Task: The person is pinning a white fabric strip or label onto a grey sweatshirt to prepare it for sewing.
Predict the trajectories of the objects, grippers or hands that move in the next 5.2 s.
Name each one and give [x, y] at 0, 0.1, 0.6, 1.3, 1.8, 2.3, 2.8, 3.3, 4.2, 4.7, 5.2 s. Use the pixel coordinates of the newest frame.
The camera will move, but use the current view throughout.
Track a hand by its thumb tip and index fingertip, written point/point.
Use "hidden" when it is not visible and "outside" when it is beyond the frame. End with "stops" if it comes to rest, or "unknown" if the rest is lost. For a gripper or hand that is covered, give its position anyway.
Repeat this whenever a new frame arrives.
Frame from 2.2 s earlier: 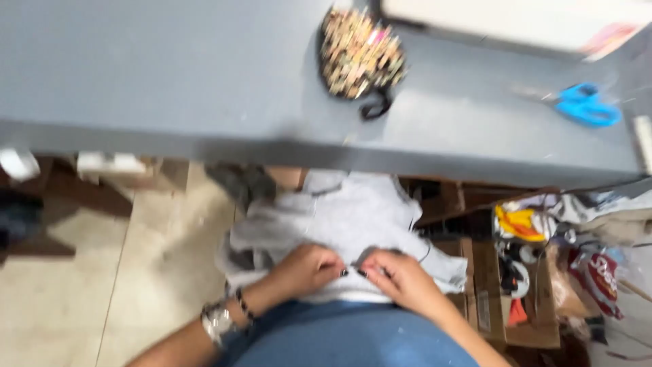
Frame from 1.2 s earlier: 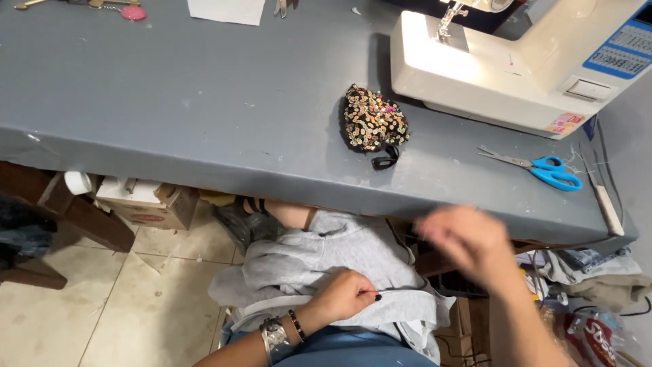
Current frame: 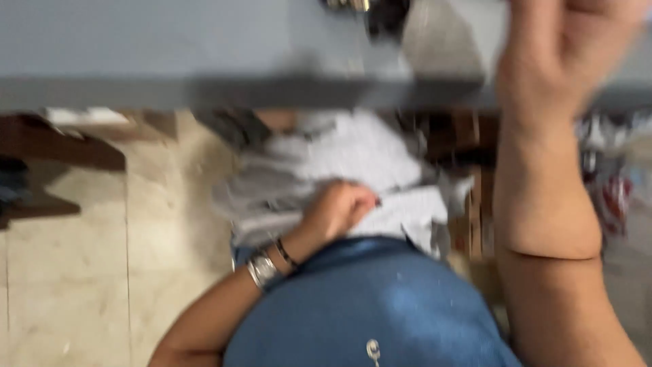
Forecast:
grey sweatshirt: [336, 173] [337, 164] [354, 179] stops
pink-headed sewing pin: hidden hidden [400, 206] hidden hidden hidden [393, 222] [395, 221] [393, 222] [392, 223] [388, 225]
white fabric strip: [392, 193] [394, 189] [386, 210] [388, 211] [385, 210] [385, 211] [386, 214] stops
left hand: [372, 205]/[363, 216] [375, 198]/[359, 210] [373, 215]/[374, 216] [375, 225]/[378, 212] [371, 216]/[372, 214] [371, 217]/[375, 213] [374, 219]/[376, 213] [371, 219]/[374, 214] [373, 220]/[375, 214] [372, 222]/[375, 218] [368, 224]/[371, 220]

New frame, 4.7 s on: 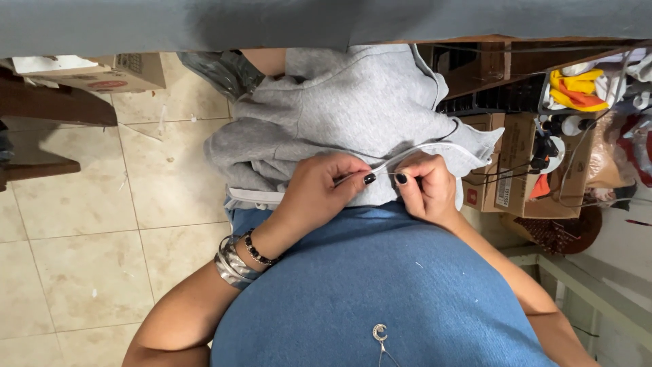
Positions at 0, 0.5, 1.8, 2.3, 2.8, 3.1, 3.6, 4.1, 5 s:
pink-headed sewing pin: [392, 174] [388, 177] [381, 181] [381, 178] [387, 180] [386, 178] [387, 178] [389, 182] [386, 187]
white fabric strip: [383, 166] [381, 168] [381, 169] [377, 174] [380, 178] [381, 175] [383, 175] [383, 179] [381, 184]
right hand: [402, 173]/[408, 175] [395, 173]/[403, 175] [387, 182]/[392, 180] [385, 178]/[389, 176] [392, 180]/[395, 178] [386, 176]/[388, 175] [388, 176]/[390, 175] [394, 187]/[398, 187] [390, 190]/[396, 190]

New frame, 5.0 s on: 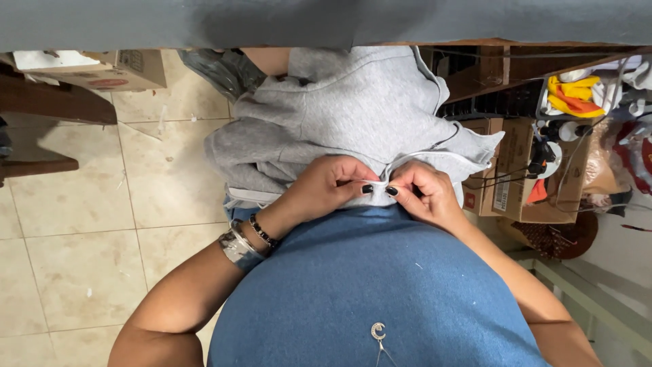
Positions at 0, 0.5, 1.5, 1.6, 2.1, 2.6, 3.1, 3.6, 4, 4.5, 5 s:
grey sweatshirt: [342, 120] [342, 121] [346, 126] [346, 129] [411, 137] [338, 127] [332, 130] [339, 122] [329, 119] stops
white fabric strip: [381, 182] [379, 184] [394, 173] [395, 172] [508, 197] [406, 161] [361, 165] [384, 165] [363, 180] [350, 171] [355, 171]
left hand: [370, 187]/[378, 176] [368, 187]/[378, 179] [338, 188]/[347, 182] [341, 185]/[348, 179] [421, 206]/[423, 197] [350, 183]/[360, 160] [288, 189]/[295, 166] [318, 184]/[322, 171] [316, 197]/[325, 182] [298, 187]/[307, 161] [309, 179]/[324, 168]
right hand: [390, 188]/[395, 189] [387, 192]/[391, 189] [437, 176]/[440, 172] [434, 173]/[439, 169] [564, 216]/[584, 183] [446, 169]/[454, 152] [437, 174]/[455, 162] [433, 180]/[451, 165] [395, 198]/[403, 172] [382, 182]/[385, 172] [382, 179]/[386, 172]

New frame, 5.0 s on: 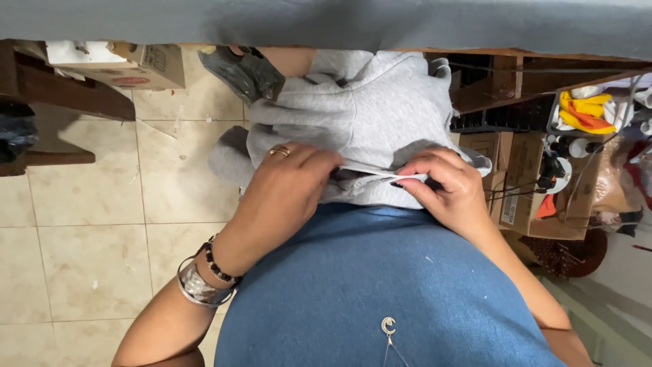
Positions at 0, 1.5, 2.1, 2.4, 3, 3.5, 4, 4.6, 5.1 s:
grey sweatshirt: [351, 122] [358, 120] [355, 121] [339, 122] [334, 130] [338, 125] [357, 129] [365, 129] [342, 128]
white fabric strip: [372, 170] [387, 182] [383, 182] [365, 175] [351, 171] [361, 175] [390, 177] [386, 167] [357, 175]
left hand: [328, 175]/[343, 165] [363, 188]/[346, 189] [348, 188]/[348, 181] [322, 197]/[332, 165] [293, 165]/[295, 176] [314, 182]/[316, 181] [340, 184]/[334, 180] [335, 171]/[336, 163] [336, 191]/[336, 170]
right hand: [397, 179]/[402, 172] [395, 193]/[406, 175] [398, 188]/[406, 176] [395, 183]/[403, 170] [398, 182]/[408, 169] [396, 181]/[407, 169] [412, 185]/[417, 171] outside unknown

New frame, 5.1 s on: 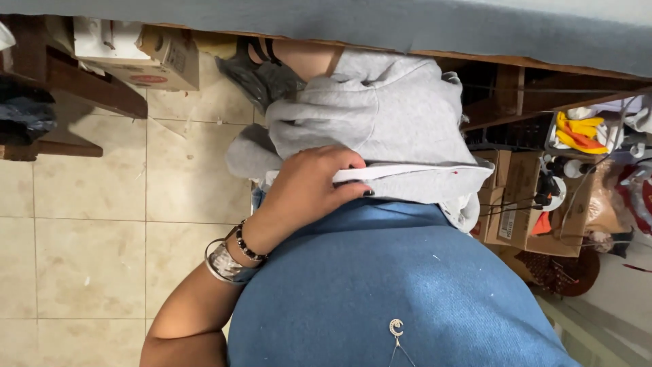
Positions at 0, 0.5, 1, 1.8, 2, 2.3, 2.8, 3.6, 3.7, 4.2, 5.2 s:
grey sweatshirt: [372, 127] [377, 128] [376, 121] [371, 116] [369, 117] [356, 121] [352, 119] [357, 121] [357, 120] [364, 120] [420, 136]
blue-handled scissors: outside [577, 137] [468, 224] [427, 202] [419, 205] [415, 206] [415, 206] [410, 207] [410, 207] [408, 206] outside
white fabric strip: [382, 171] [394, 164] [404, 157] [417, 153] [415, 153] [414, 156] [412, 156] [413, 159] [413, 158] [411, 157] [431, 152]
short white fabric offcut: hidden hidden hidden hidden hidden hidden hidden hidden hidden [366, 170] outside
left hand: [361, 185]/[362, 166] [359, 165]/[363, 159] [367, 158]/[370, 166] [383, 158]/[391, 161] [381, 157]/[390, 161] [380, 159]/[388, 163] [380, 154]/[385, 166] [376, 165]/[381, 177] [374, 165]/[377, 179] [371, 166]/[374, 180] outside

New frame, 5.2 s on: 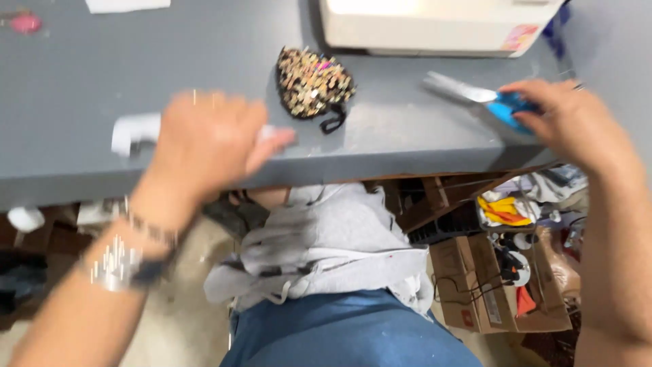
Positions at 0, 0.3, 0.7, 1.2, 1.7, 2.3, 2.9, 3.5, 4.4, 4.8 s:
grey sweatshirt: [326, 245] [326, 245] [322, 222] [319, 221] [312, 224] [290, 230] [291, 229] [287, 230] stops
white fabric strip: [336, 254] [336, 254] [348, 247] [345, 260] [334, 265] [311, 263] [306, 268] [305, 275] stops
left hand: [297, 136]/[240, 143] [284, 133]/[271, 136] [335, 264]/[337, 246] [337, 281]/[336, 271] [331, 283]/[326, 270] [314, 281]/[314, 276] [316, 279]/[314, 270] [319, 290]/[317, 267] [314, 283]/[312, 280] [317, 281]/[315, 280]
right hand: [519, 119]/[504, 92] [503, 151]/[491, 139] [369, 263]/[362, 252] [366, 271]/[361, 262] [351, 274]/[350, 266] [340, 265]/[339, 264] [324, 278]/[324, 275] [321, 295]/[318, 280] [316, 293]/[316, 281] [316, 295]/[322, 293]

